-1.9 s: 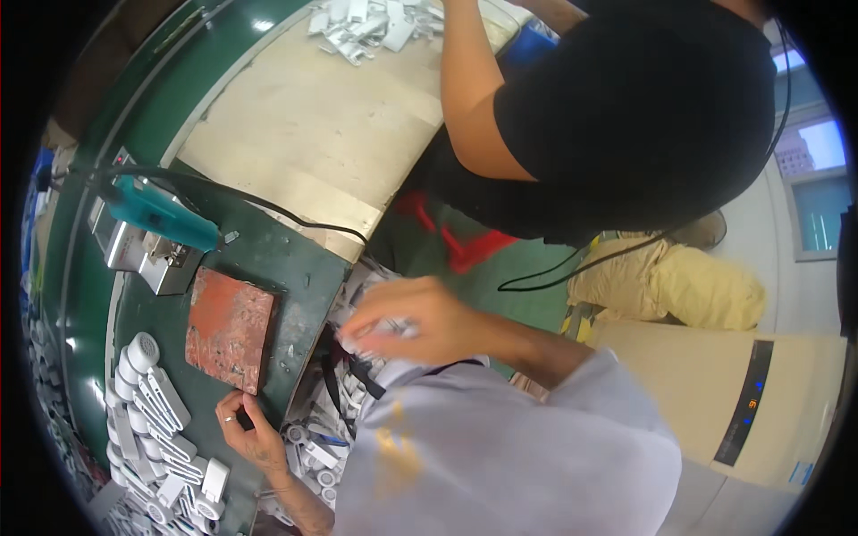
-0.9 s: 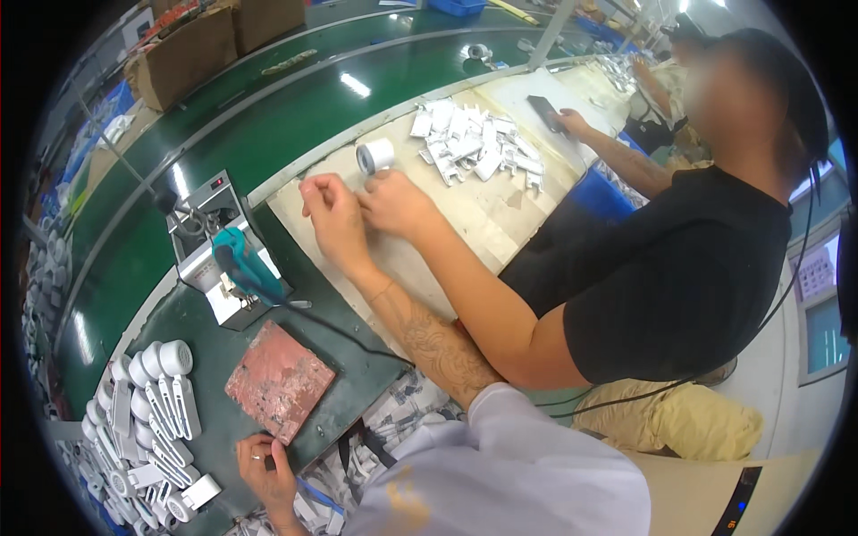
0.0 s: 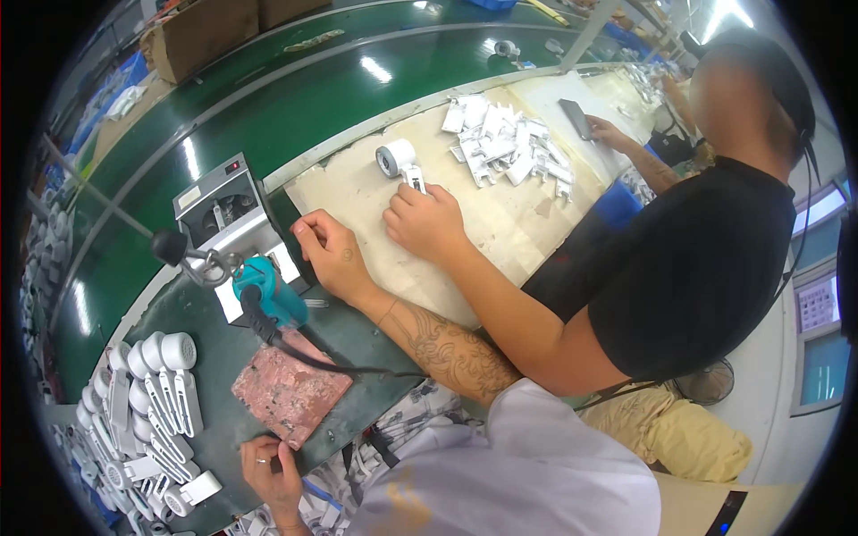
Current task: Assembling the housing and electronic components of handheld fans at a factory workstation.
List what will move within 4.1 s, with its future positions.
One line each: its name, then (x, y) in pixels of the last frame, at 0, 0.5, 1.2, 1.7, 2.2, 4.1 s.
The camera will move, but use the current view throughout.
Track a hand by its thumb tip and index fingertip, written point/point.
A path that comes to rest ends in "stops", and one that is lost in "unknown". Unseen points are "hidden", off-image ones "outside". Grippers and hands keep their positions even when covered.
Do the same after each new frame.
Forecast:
left hand: (283, 446)/(280, 453) (281, 446)/(279, 452) (272, 444)/(272, 455) (258, 446)/(262, 464) (265, 446)/(270, 462) unknown

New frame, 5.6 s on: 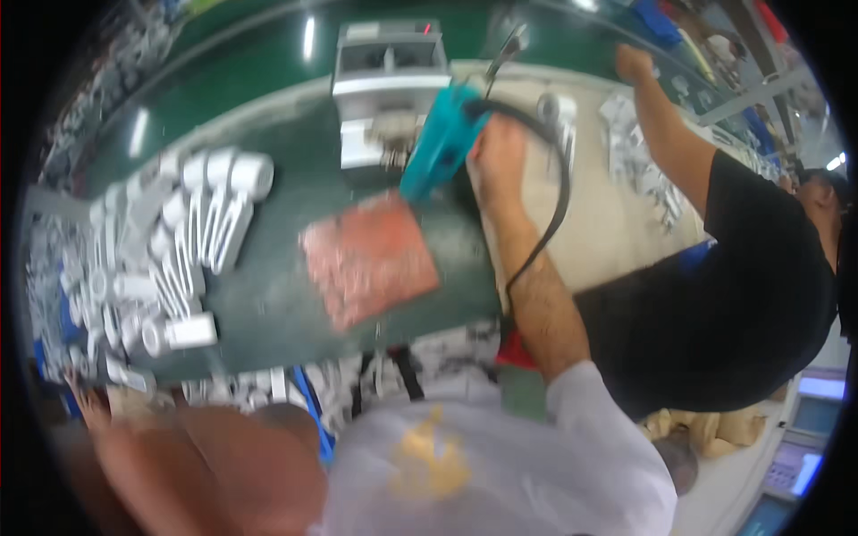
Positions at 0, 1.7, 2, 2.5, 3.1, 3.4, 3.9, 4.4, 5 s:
teal electric screwdriver: (442, 139) (637, 263) (634, 230) (528, 121) (420, 74) (444, 122) (437, 130) (442, 80) (463, 128)
white handheld fan: (560, 125) (558, 128) (541, 174) (410, 248) (400, 231) stops
left hand: (148, 532)/(87, 450) (565, 153)/(543, 130) (533, 192)/(528, 174) (410, 247)/(408, 223) (415, 244)/(402, 207) (415, 243)/(402, 208) (418, 243)/(402, 212) (406, 239)/(398, 208) (403, 237)/(400, 207)
right hand: (490, 109)/(470, 114) (575, 261)/(591, 228) (590, 235)/(608, 204) (554, 109)/(466, 88) (391, 76)/(387, 95) (432, 109)/(413, 120) (430, 117)/(420, 146) (413, 71)/(399, 85) (449, 113)/(423, 124)

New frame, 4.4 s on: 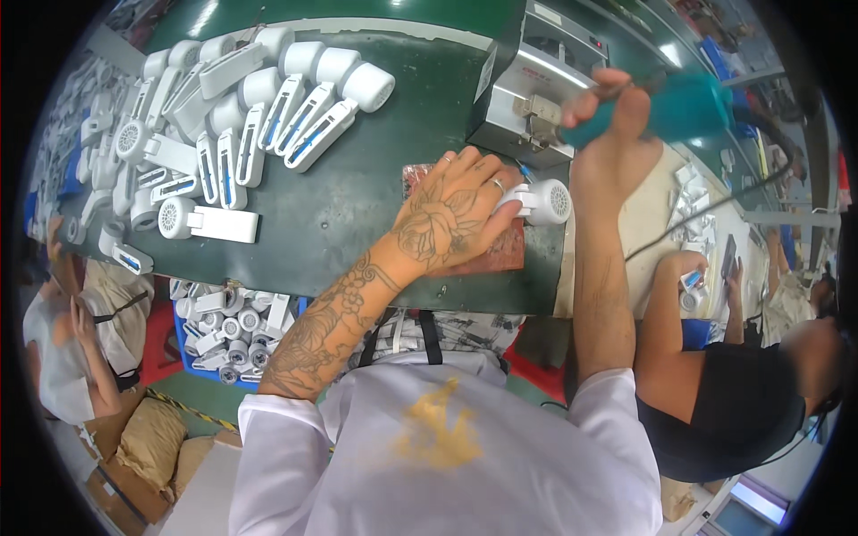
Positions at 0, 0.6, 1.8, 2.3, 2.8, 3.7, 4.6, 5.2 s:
teal electric screwdriver: (657, 111) (670, 160) (708, 183) (667, 168) (631, 138) (617, 132) (610, 124) (601, 119)
white handheld fan: (520, 201) (525, 201) (505, 221) (83, 237) hidden hidden hidden hidden
left hand: (513, 209)/(516, 177) (513, 206)/(519, 178) (497, 248)/(495, 218) (113, 224)/(103, 223) (153, 114)/(144, 111) (391, 501)/(368, 495) (437, 297)/(430, 291) (389, 291)/(386, 286)
right hand: (639, 89)/(592, 80) (659, 141)/(604, 125) (731, 180)/(699, 144) (630, 152)/(625, 149) (612, 138)/(627, 132) (601, 137)/(617, 120) (595, 134)/(614, 121) (585, 134)/(612, 118)

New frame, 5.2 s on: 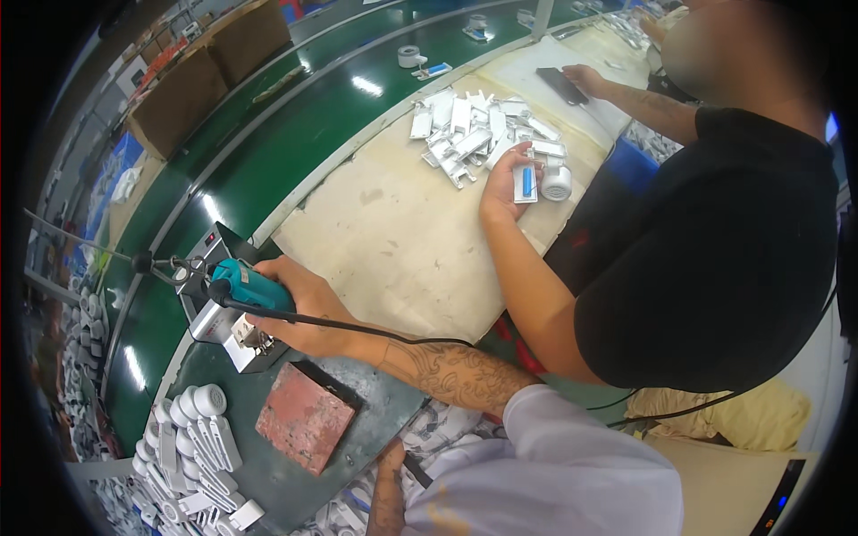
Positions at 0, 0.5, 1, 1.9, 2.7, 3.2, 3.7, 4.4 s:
teal electric screwdriver: (252, 291) (249, 294) (257, 292) (266, 294) (264, 300) (265, 306) stops
right hand: (257, 318)/(259, 271) (254, 325)/(251, 275) (256, 316)/(255, 273) (259, 323)/(256, 284) (259, 333)/(254, 287) (260, 343)/(253, 295) (257, 349)/(249, 306) (261, 348)/(249, 305)

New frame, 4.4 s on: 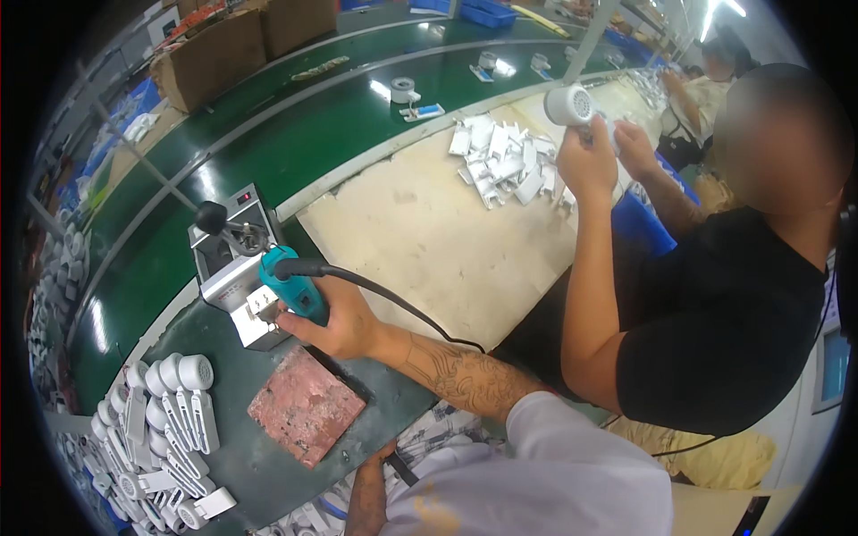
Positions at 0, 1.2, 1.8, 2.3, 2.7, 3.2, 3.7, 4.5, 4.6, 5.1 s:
teal electric screwdriver: (294, 285) (295, 282) (294, 281) (303, 273) (301, 271) (367, 261) (437, 305) (448, 296) (429, 307) (270, 255)
white handheld fan: (579, 121) (579, 121) (579, 121) (579, 121) (579, 121) (579, 121) (427, 227) (335, 361) (313, 389) (294, 396)
left hand: (388, 440)/(385, 428) (393, 424)/(390, 410) (393, 426)/(391, 415) (389, 423)/(390, 418) (426, 473)/(416, 462) (227, 350)/(242, 348) (435, 221)/(391, 222) (353, 354)/(339, 339) (336, 380)/(322, 365) (312, 379)/(305, 360)
right hand: (284, 323)/(280, 276) (286, 314)/(285, 283) (283, 315)/(289, 292) (288, 307)/(290, 266) (288, 302)/(295, 282) (346, 299)/(350, 258) (416, 338)/(420, 308) (411, 327)/(407, 288) (398, 341)/(391, 303) (236, 271)/(241, 267)

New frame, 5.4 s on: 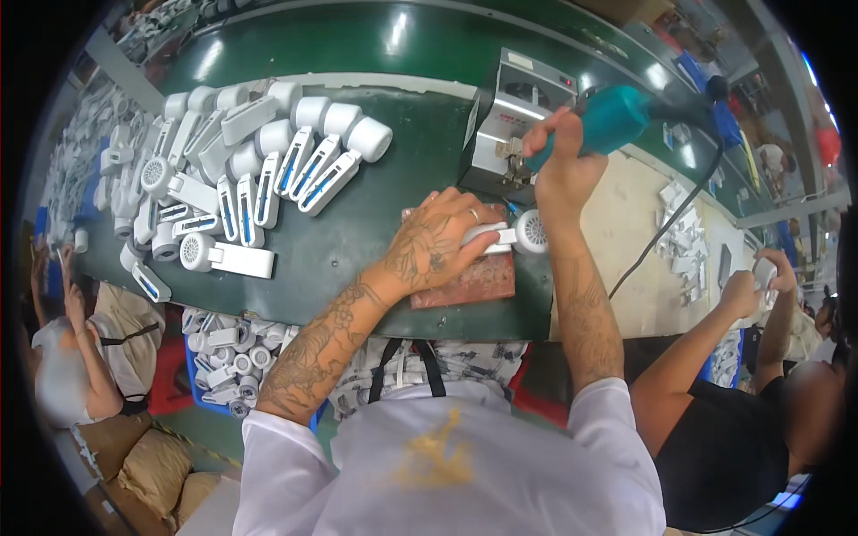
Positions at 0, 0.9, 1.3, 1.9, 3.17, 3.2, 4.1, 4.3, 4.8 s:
teal electric screwdriver: (593, 127) (583, 160) (588, 161) (634, 195) (647, 222) (648, 202) (609, 176) (604, 184) (590, 187)
left hand: (490, 239)/(493, 222) (488, 234)/(489, 215) (479, 240)/(482, 217) (471, 254)/(496, 220) (473, 251)/(491, 229) (473, 251)/(493, 229) (493, 266)/(495, 200) stops
right hand: (570, 108)/(546, 120) (555, 149)/(529, 166) (560, 150)/(535, 161) (617, 184)/(599, 179) (666, 227)/(602, 165) (662, 202)/(600, 150) (601, 154)/(555, 149) (593, 176)/(549, 163) (574, 192)/(540, 191)

